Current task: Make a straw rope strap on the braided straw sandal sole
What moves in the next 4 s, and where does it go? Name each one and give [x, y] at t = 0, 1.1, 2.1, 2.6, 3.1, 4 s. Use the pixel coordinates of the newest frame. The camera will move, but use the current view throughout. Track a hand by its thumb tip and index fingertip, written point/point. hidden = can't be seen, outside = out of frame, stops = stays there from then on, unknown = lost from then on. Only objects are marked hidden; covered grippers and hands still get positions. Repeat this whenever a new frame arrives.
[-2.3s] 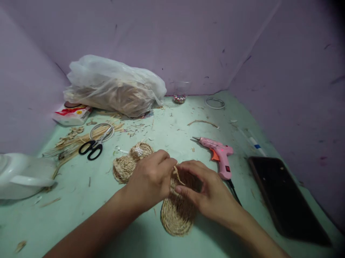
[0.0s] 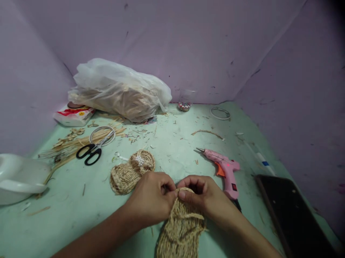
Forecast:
braided straw sandal sole with rope strap: [181, 228] [178, 239] [177, 235] [178, 235] [179, 238] [178, 248]
left hand: [175, 193]/[175, 198] [178, 193]/[178, 196] [171, 196]/[169, 201] [169, 195]/[166, 204] [175, 200]/[173, 211] [169, 198]/[174, 205]
right hand: [175, 195]/[177, 192] [180, 199]/[180, 194] [181, 194]/[179, 190] [182, 194]/[179, 190] [182, 195]/[180, 193] [174, 206]/[178, 199]

